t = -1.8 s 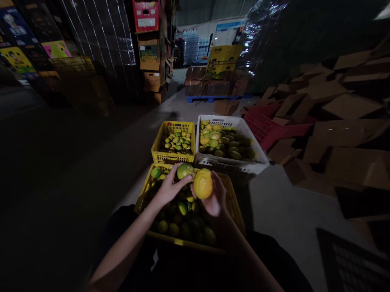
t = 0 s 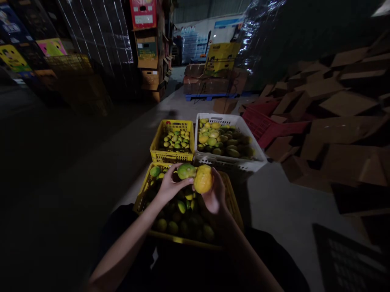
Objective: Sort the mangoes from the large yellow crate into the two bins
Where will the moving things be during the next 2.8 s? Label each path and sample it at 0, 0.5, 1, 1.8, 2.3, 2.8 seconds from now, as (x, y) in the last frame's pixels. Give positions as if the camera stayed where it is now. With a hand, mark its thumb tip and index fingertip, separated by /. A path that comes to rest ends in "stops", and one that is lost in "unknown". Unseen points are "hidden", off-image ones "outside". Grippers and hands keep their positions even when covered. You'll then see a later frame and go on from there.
small green mango: (186, 171) (184, 174) (181, 176) (181, 167) (175, 164) (174, 170)
golden yellow mango: (203, 179) (200, 177) (198, 180) (200, 170) (190, 173) (197, 177)
left hand: (193, 179)/(185, 167) (177, 165)/(182, 185) (178, 164)/(183, 180) (183, 172)/(178, 161) (179, 166)/(177, 162) (171, 160)/(176, 166)
right hand: (211, 167)/(201, 169) (205, 168)/(197, 170) (200, 169)/(194, 174) (196, 177)/(201, 163) (197, 174)/(195, 168) (203, 168)/(194, 171)

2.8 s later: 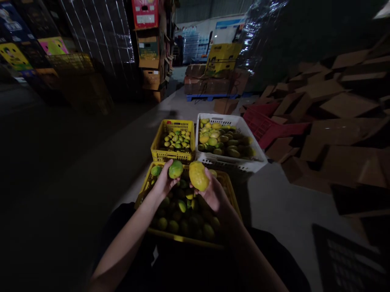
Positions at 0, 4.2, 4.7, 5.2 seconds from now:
golden yellow mango: (198, 176) (240, 148) stops
large yellow mango: hidden hidden (204, 193) (186, 173)
left hand: (173, 159)/(178, 165) (174, 180)/(175, 185) (200, 201)/(200, 190) (183, 177)/(190, 171)
right hand: (205, 168)/(195, 170) (217, 225)/(221, 223) (206, 192)/(208, 186) (207, 186)/(207, 187)

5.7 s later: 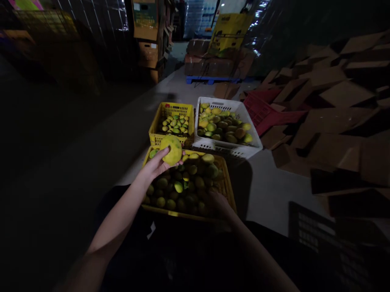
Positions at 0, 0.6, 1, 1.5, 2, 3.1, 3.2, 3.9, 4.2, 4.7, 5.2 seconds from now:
large yellow mango: (171, 150) (181, 156) (184, 157) (187, 152) (186, 152) (182, 147) (183, 147) (186, 147) (182, 146) (179, 154) (177, 157)
small yellow mango: hidden (198, 158) (201, 158) (205, 154) (207, 151) (207, 150) (207, 150) (206, 152) (200, 153) (197, 162) (204, 167)
left hand: (170, 148)/(179, 146) (183, 144)/(187, 152) (181, 145)/(193, 163) (195, 162)/(184, 145) (194, 159)/(188, 146) (190, 155)/(180, 141) (191, 157)/(180, 140) (179, 147)/(179, 141) (177, 143)/(181, 141) (177, 144)/(186, 149) (174, 145)/(184, 145)
right hand: (207, 196)/(208, 200) (199, 158)/(195, 155) (206, 152)/(199, 154) (211, 151)/(203, 151) (211, 151)/(206, 147) (200, 155)/(214, 150) (200, 155)/(214, 150) (214, 151)/(211, 149) (209, 152)/(206, 148) (197, 155)/(192, 153) (205, 153)/(200, 157)

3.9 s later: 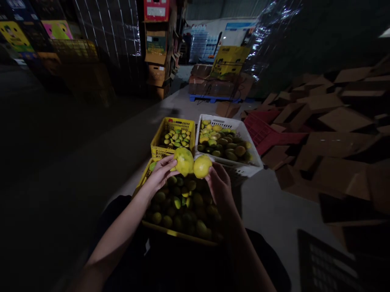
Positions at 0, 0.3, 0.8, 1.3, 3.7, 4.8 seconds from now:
large yellow mango: (183, 161) (180, 160) (177, 167) (174, 170) (143, 162) hidden
small yellow mango: (202, 167) (196, 168) (193, 176) (200, 182) (179, 170) hidden
left hand: (177, 161)/(177, 155) (175, 157)/(179, 155) (175, 158)/(184, 163) (172, 158)/(182, 159) (138, 158)/(143, 149) unknown
right hand: (209, 168)/(207, 165) (205, 167)/(202, 164) (193, 170)/(188, 167) (201, 168)/(196, 172) (180, 182)/(174, 182) (194, 179)/(193, 177)

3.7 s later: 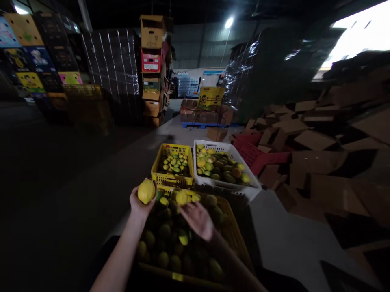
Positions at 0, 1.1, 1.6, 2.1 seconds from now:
large yellow mango: (146, 191) hidden (224, 148) hidden
right hand: (185, 211)/(178, 212) (198, 206)/(197, 204) (210, 202)/(213, 200) (207, 205)/(209, 203)

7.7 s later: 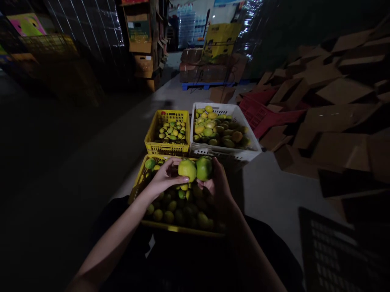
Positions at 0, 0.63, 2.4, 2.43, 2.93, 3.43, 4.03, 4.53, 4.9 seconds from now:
yellow-green mango: (187, 170) (176, 171) (170, 170) (170, 170) (168, 170) (172, 168) (174, 161) (170, 173) (169, 181)
large green mango: (204, 169) (193, 173) (193, 177) (193, 177) (191, 176) (190, 175) (193, 169) (198, 178) (197, 188)
left hand: (190, 179)/(184, 164) (174, 160)/(179, 166) (164, 163)/(170, 159) (164, 163)/(169, 159) (163, 160)/(165, 159) (167, 159)/(174, 158) (167, 157)/(176, 154) (171, 157)/(176, 161) (175, 167)/(176, 177)
right hand: (212, 158)/(201, 168) (194, 169)/(190, 166) (194, 162)/(188, 167) (195, 162)/(189, 167) unknown

